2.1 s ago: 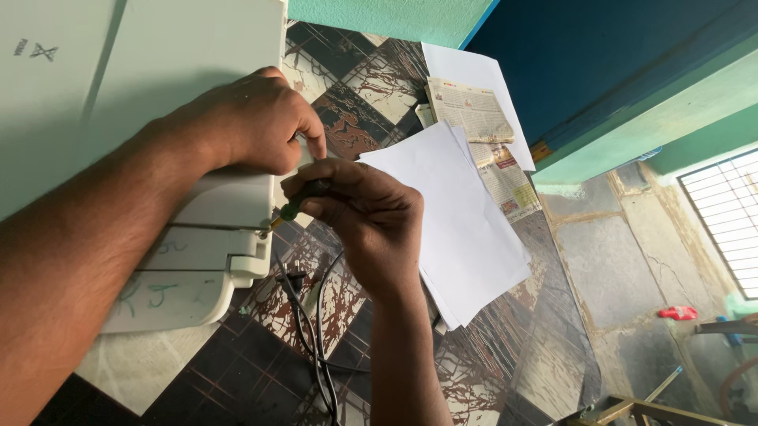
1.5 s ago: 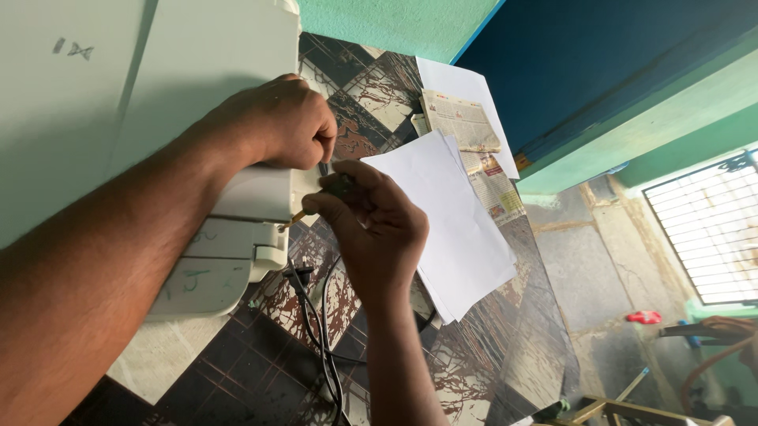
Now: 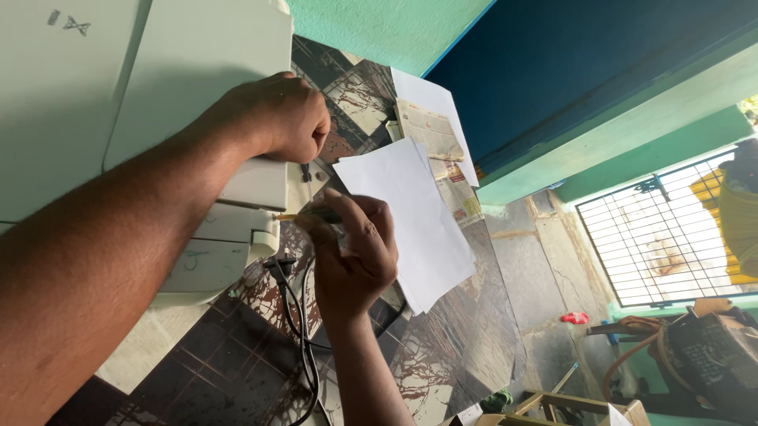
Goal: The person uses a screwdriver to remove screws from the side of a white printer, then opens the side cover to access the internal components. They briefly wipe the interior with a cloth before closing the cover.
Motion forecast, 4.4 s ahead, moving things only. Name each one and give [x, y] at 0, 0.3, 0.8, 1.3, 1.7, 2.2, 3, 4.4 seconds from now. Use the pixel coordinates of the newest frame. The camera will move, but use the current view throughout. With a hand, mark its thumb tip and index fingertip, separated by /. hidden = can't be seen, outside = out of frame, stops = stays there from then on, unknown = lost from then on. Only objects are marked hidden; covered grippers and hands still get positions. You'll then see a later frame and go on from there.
small green-handled screwdriver: [310, 217] [290, 215] [299, 216] [288, 215] [307, 216] [297, 210] [358, 207] [349, 231]
black-handled screwdriver: [306, 175] [306, 175] [306, 175] [306, 175] [306, 175] [306, 175] [306, 175] [337, 181]
right hand: [306, 212]/[328, 187] [285, 204]/[290, 187] [289, 222]/[304, 196] [298, 206]/[293, 185] [278, 215]/[308, 182] [310, 202]/[306, 171] [343, 208]/[356, 195] [352, 178]/[366, 139]

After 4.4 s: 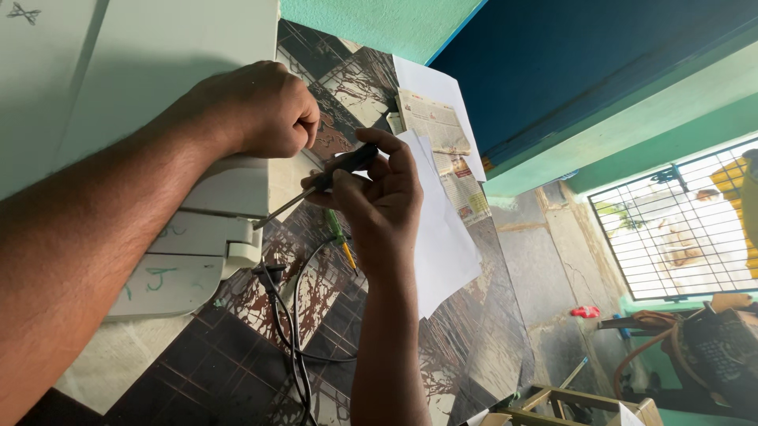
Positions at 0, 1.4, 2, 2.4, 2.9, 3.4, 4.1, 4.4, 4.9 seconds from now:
black-handled screwdriver: [326, 179] [309, 186] [308, 195] [307, 196] [304, 197] [315, 182] [309, 188] [317, 189] [313, 208]
left hand: [292, 129]/[304, 144] [293, 129]/[310, 142] [285, 125]/[307, 138] [289, 120]/[311, 135] [294, 128]/[308, 141] [297, 128]/[290, 139] [294, 129]/[287, 142] [295, 130]/[283, 141] [295, 129]/[291, 139]
right hand: [342, 176]/[358, 132] [303, 193]/[326, 139] [307, 202]/[324, 160] [300, 198]/[313, 159] [302, 207]/[312, 164] [315, 177]/[349, 129] [300, 178]/[328, 147] [304, 170]/[331, 143] [323, 199]/[330, 169]

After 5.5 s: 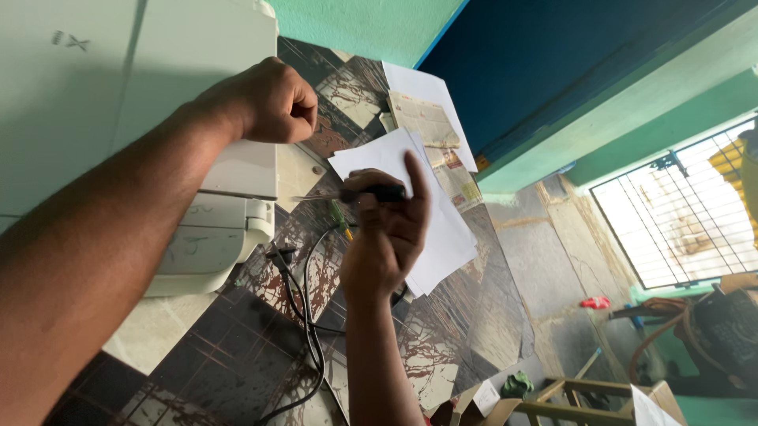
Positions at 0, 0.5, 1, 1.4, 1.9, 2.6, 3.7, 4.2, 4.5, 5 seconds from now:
black-handled screwdriver: [353, 194] [327, 195] [346, 213] [363, 230] [363, 230] hidden hidden hidden hidden hidden
large green-handled screwdriver with yellow shaft: hidden hidden outside outside outside [424, 238] [362, 208] [358, 207] [363, 215] [366, 235]
left hand: [299, 127]/[307, 131] [278, 323]/[284, 312] [63, 404]/[75, 386] outside outside [285, 272]/[254, 270] [297, 138]/[293, 106] [298, 138]/[292, 108] [298, 139]/[291, 114] [291, 138]/[288, 118]
right hand: [370, 199]/[399, 164] [322, 204]/[325, 190] [337, 227]/[348, 206] [245, 320]/[236, 311] outside [448, 227]/[439, 216] [379, 210]/[379, 183] [366, 210]/[365, 186] [331, 207]/[354, 194] [344, 233]/[364, 216]

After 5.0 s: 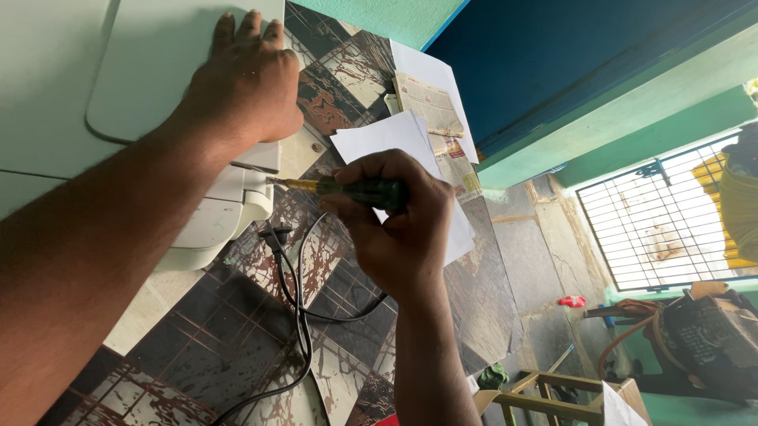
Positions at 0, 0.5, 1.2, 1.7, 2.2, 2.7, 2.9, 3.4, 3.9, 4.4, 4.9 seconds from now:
large green-handled screwdriver with yellow shaft: [346, 189] [363, 171] [352, 136] [355, 139] [369, 116] [361, 121] [351, 129] [324, 121] [322, 113] [352, 129] [365, 152]
right hand: [325, 194]/[347, 178] [354, 178]/[392, 139] [339, 143]/[380, 131] [339, 157]/[377, 148] [354, 125]/[414, 98] [348, 132]/[411, 108] [336, 143]/[403, 118] [299, 154]/[360, 114] [309, 146]/[352, 90] [333, 147]/[420, 131] [346, 169]/[432, 155]

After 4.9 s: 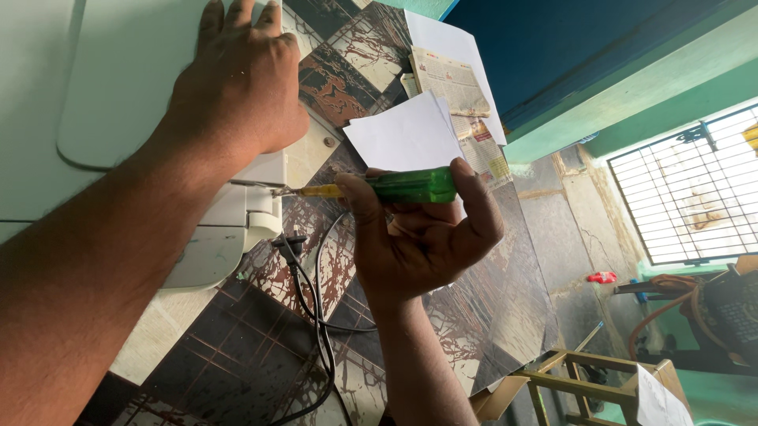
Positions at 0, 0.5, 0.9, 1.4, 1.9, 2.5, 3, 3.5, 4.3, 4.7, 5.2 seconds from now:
large green-handled screwdriver with yellow shaft: [377, 188] [349, 178] [324, 158] [349, 171] [364, 162] [378, 162] [376, 155] [372, 165] [364, 139] [356, 157] [344, 220]
left hand: [267, 91]/[268, 69] [274, 93]/[271, 75] [282, 96]/[277, 75] [279, 94]/[280, 74] [280, 96]/[273, 70] [280, 100]/[271, 66] [278, 101]/[274, 71] [276, 96]/[274, 72] stops
right hand: [354, 186]/[459, 170] [299, 197]/[396, 152] [268, 190]/[368, 118] [321, 188]/[404, 141] [348, 170]/[409, 130] [372, 153]/[453, 134] [377, 141]/[449, 115] [365, 142]/[442, 118] [368, 136]/[423, 93] [336, 161]/[421, 109] [323, 229]/[401, 213]

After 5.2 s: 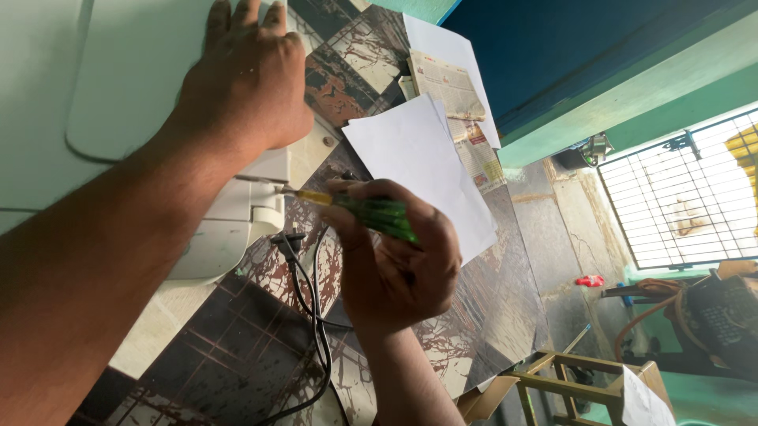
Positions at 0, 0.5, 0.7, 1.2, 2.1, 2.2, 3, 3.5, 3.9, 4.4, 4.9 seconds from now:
black-handled screwdriver: [356, 183] [356, 183] [356, 183] [356, 183] [356, 183] [356, 183] [355, 175] [355, 173] [386, 160] [279, 261] [256, 263]
large green-handled screwdriver with yellow shaft: [355, 209] [350, 215] [370, 210] [368, 222] [441, 193] [441, 217] [351, 134] [332, 151] stops
white printer: [92, 95] [92, 95] [92, 95] [92, 95] [92, 95] [87, 77] [111, 106] [56, 100] outside outside outside
left hand: [276, 91]/[274, 68] [277, 93]/[269, 54] [275, 94]/[268, 59] [271, 92]/[267, 65] [270, 91]/[275, 47] [265, 98]/[274, 50] [237, 152]/[253, 96] [231, 143]/[249, 110] [240, 134]/[248, 76] [233, 127]/[246, 59] [232, 133]/[244, 58]
right hand: [334, 218]/[414, 200] [355, 225]/[410, 206] [376, 216]/[441, 189] [346, 210]/[418, 197] [467, 197]/[514, 170] [477, 201]/[502, 175] [328, 133]/[330, 111] [362, 181]/[360, 170] [372, 168]/[385, 137] [301, 255]/[358, 233] [288, 262]/[339, 240]

